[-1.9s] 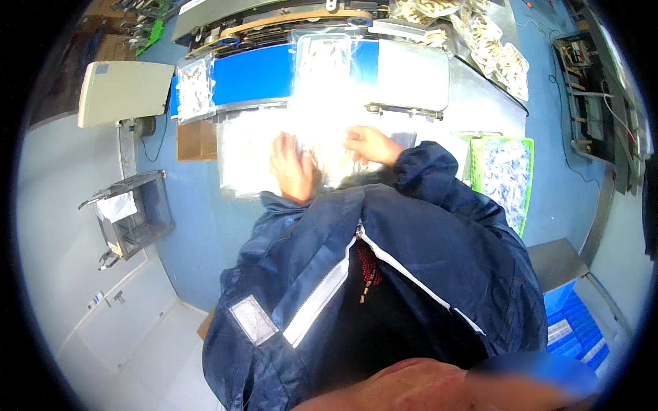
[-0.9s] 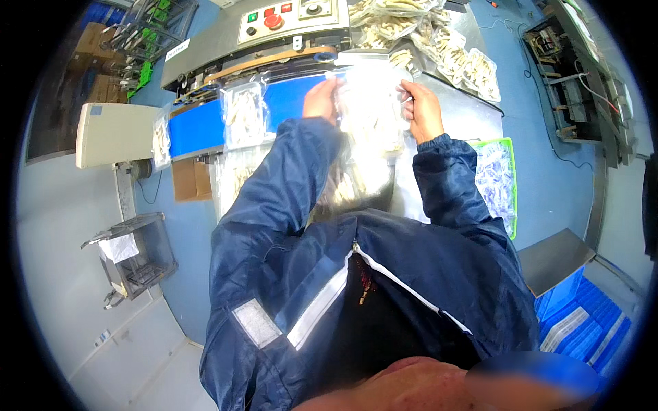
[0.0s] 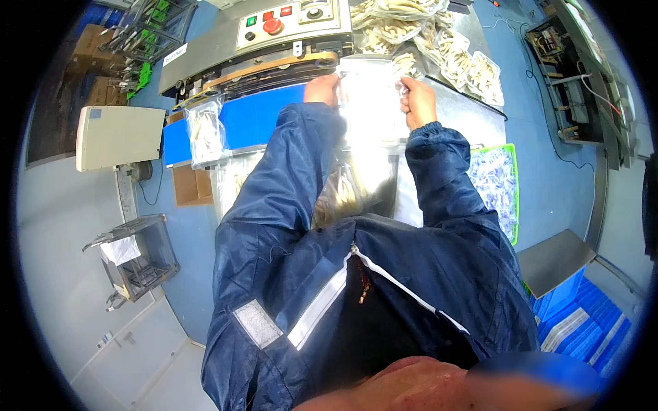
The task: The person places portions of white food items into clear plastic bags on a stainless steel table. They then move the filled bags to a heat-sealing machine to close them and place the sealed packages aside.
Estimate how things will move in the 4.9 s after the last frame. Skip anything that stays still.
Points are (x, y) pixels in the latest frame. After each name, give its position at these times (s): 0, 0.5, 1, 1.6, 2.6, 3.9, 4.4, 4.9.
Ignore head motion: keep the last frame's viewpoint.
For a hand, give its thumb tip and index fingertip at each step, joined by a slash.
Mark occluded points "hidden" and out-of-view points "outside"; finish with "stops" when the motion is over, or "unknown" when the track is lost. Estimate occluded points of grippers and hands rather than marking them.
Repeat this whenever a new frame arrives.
clear bag of white food sticks: (370, 103) (377, 102) (354, 104) (181, 146) stops
clear bag of white food sticks: (344, 187) (344, 187) (344, 187) (329, 192) (386, 141) (323, 104) (277, 130) (277, 130)
left hand: (335, 75)/(337, 74) (340, 71)/(340, 77) (314, 75)/(312, 80) (280, 168)/(273, 160) (339, 89)/(345, 92) (287, 78)/(282, 77) (312, 185)/(294, 173) (318, 175)/(317, 163)
right hand: (406, 78)/(404, 82) (409, 77)/(406, 82) (383, 75)/(382, 79) (343, 152)/(344, 153) (414, 91)/(409, 100) (360, 68)/(361, 81) (345, 167)/(351, 162) (367, 164)/(362, 162)

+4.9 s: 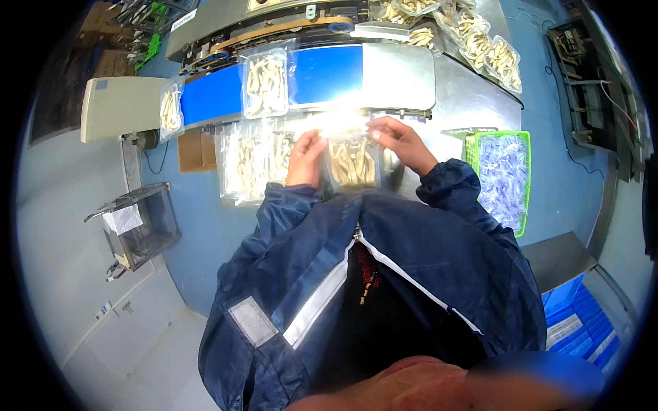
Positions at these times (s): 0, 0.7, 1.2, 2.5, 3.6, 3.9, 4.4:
clear bag of white food sticks: (352, 162) (394, 73) (365, 75) (210, 94) stops
clear bag of white food sticks: hidden (362, 150) (362, 150) (375, 102) (348, 67) (238, 91) (238, 91)
clear bag of white food sticks: (282, 156) (282, 156) (282, 156) (282, 156) (282, 156) (282, 156) (321, 168)
left hand: (324, 142)/(323, 129) (359, 41)/(361, 40) (325, 42)/(324, 41) (345, 62)/(350, 69) (310, 48)/(307, 43) (263, 160)/(248, 150) (311, 174)/(295, 160)
right hand: (376, 133)/(371, 131) (426, 42)/(425, 52) (388, 39)/(390, 49) (408, 72)/(401, 69) (379, 34)/(382, 46) (346, 111)/(346, 115) (347, 137)/(347, 141)

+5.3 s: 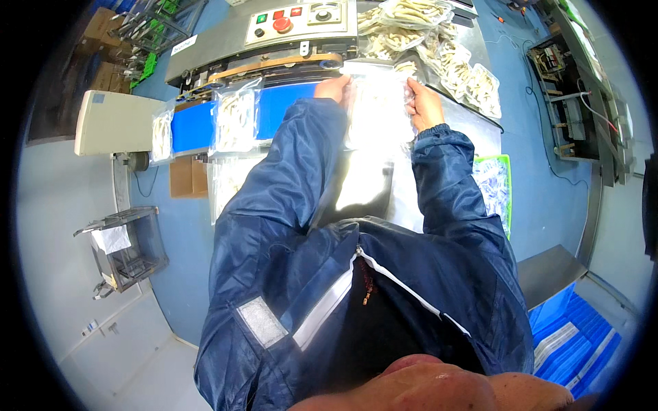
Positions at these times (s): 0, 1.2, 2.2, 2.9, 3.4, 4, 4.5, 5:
clear bag of white food sticks: (378, 111) (261, 108) (261, 108) (261, 108) (261, 108) (261, 108) (261, 108) hidden
clear bag of white food sticks: hidden (287, 199) (371, 125) (371, 101) (329, 107) (246, 110) stops
clear bag of white food sticks: hidden hidden (339, 202) (339, 202) (339, 202) (336, 199) (347, 186) (376, 114)
left hand: (347, 76)/(350, 78) (273, 187)/(256, 174) (332, 84)/(340, 88) (323, 75)/(330, 76) (292, 80)/(292, 78) (339, 187)/(335, 180) (325, 159)/(328, 163) (336, 85)/(344, 89)
right hand: (410, 79)/(408, 86) (329, 149)/(329, 150) (404, 95)/(399, 99) (387, 79)/(385, 86) (356, 75)/(357, 85) (340, 114)/(341, 124) (374, 194)/(374, 188) (404, 94)/(399, 100)

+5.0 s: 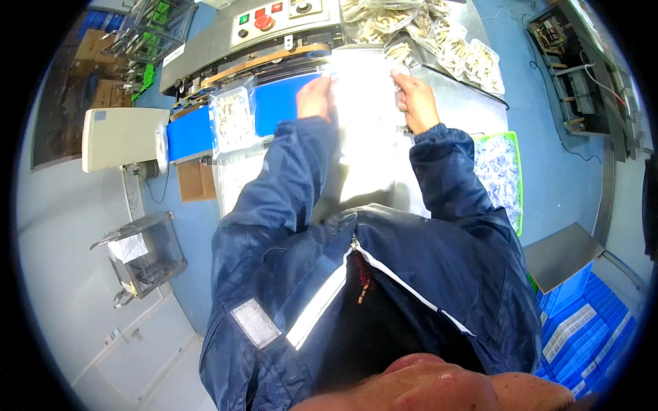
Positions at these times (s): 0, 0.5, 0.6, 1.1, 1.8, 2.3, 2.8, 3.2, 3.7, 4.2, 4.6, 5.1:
clear bag of white food sticks: (365, 100) (370, 85) (361, 86) (323, 96) (219, 128) stops
clear bag of white food sticks: (236, 180) hidden hidden hidden (294, 200) (290, 202) (366, 96) (353, 88) (292, 96) (230, 121) stops
clear bag of white food sticks: hidden hidden hidden hidden hidden hidden (340, 187) (340, 187) (340, 187) (343, 188) (348, 178) (379, 101)
left hand: (327, 75)/(336, 78) (333, 63)/(339, 63) (327, 64)/(333, 63) (278, 90)/(270, 83) (298, 192)/(280, 189) (300, 159)/(308, 154) (343, 66)/(349, 67) (322, 66)/(329, 67) (286, 141)/(287, 131) (323, 179)/(307, 168) (315, 160)/(319, 155) (341, 64)/(348, 68)
right hand: (397, 76)/(392, 83) (397, 58)/(397, 66) (391, 58)/(391, 68) (357, 59)/(360, 72) (329, 182)/(330, 175) (357, 137)/(352, 141) (406, 61)/(406, 71) (384, 59)/(386, 70) (359, 80)/(362, 88) (346, 167)/(352, 165) (369, 150)/(364, 150) (407, 63)/(403, 71)

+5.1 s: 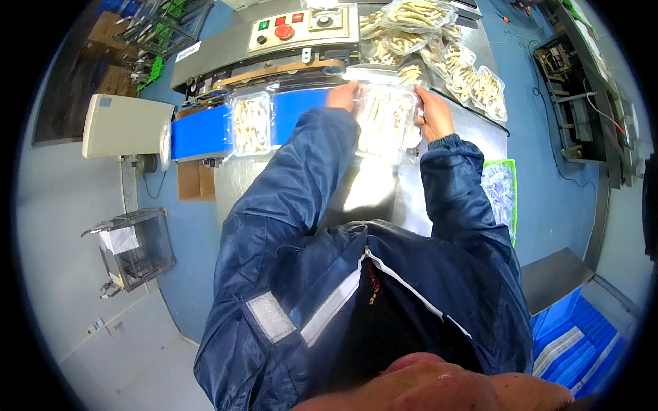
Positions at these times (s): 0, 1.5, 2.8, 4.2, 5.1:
clear bag of white food sticks: (387, 121) (254, 130) (254, 130) (254, 130) hidden
clear bag of white food sticks: hidden (328, 184) (383, 114) (242, 138) (242, 138)
clear plastic bag: hidden hidden hidden (421, 188) (375, 260)
left hand: (355, 81)/(360, 86) (300, 170)/(286, 163) (345, 80)/(348, 81) (336, 184)/(339, 180) (370, 245)/(366, 245)
right hand: (418, 87)/(414, 94) (348, 186)/(351, 191) (414, 86)/(412, 91) (422, 168)/(426, 161) (375, 250)/(378, 247)

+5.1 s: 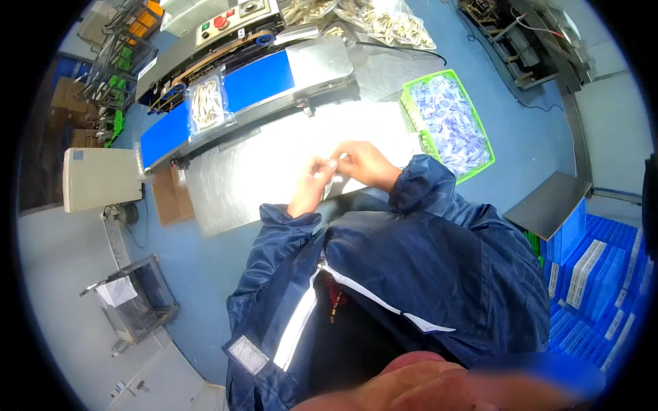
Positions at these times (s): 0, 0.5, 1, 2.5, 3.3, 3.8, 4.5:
clear plastic bag: (344, 177) (355, 177) (352, 160) (378, 154) (393, 162) (403, 147) (349, 164)
clear tray of white food sticks: (413, 31) (413, 31) (413, 31) (401, 137) (394, 144) (390, 135) (353, 158)
left hand: (334, 164)/(332, 169) (350, 164)/(340, 156) (345, 167)/(344, 158) (364, 133)/(360, 130) (377, 143)/(377, 135) (404, 149)/(406, 141) (330, 145)/(334, 145)
right hand: (337, 160)/(341, 160) (345, 152)/(350, 156) (401, 85)/(396, 88) (433, 132)/(433, 138) (406, 151)/(409, 155) (398, 135)/(396, 137) (468, 138)/(470, 138)

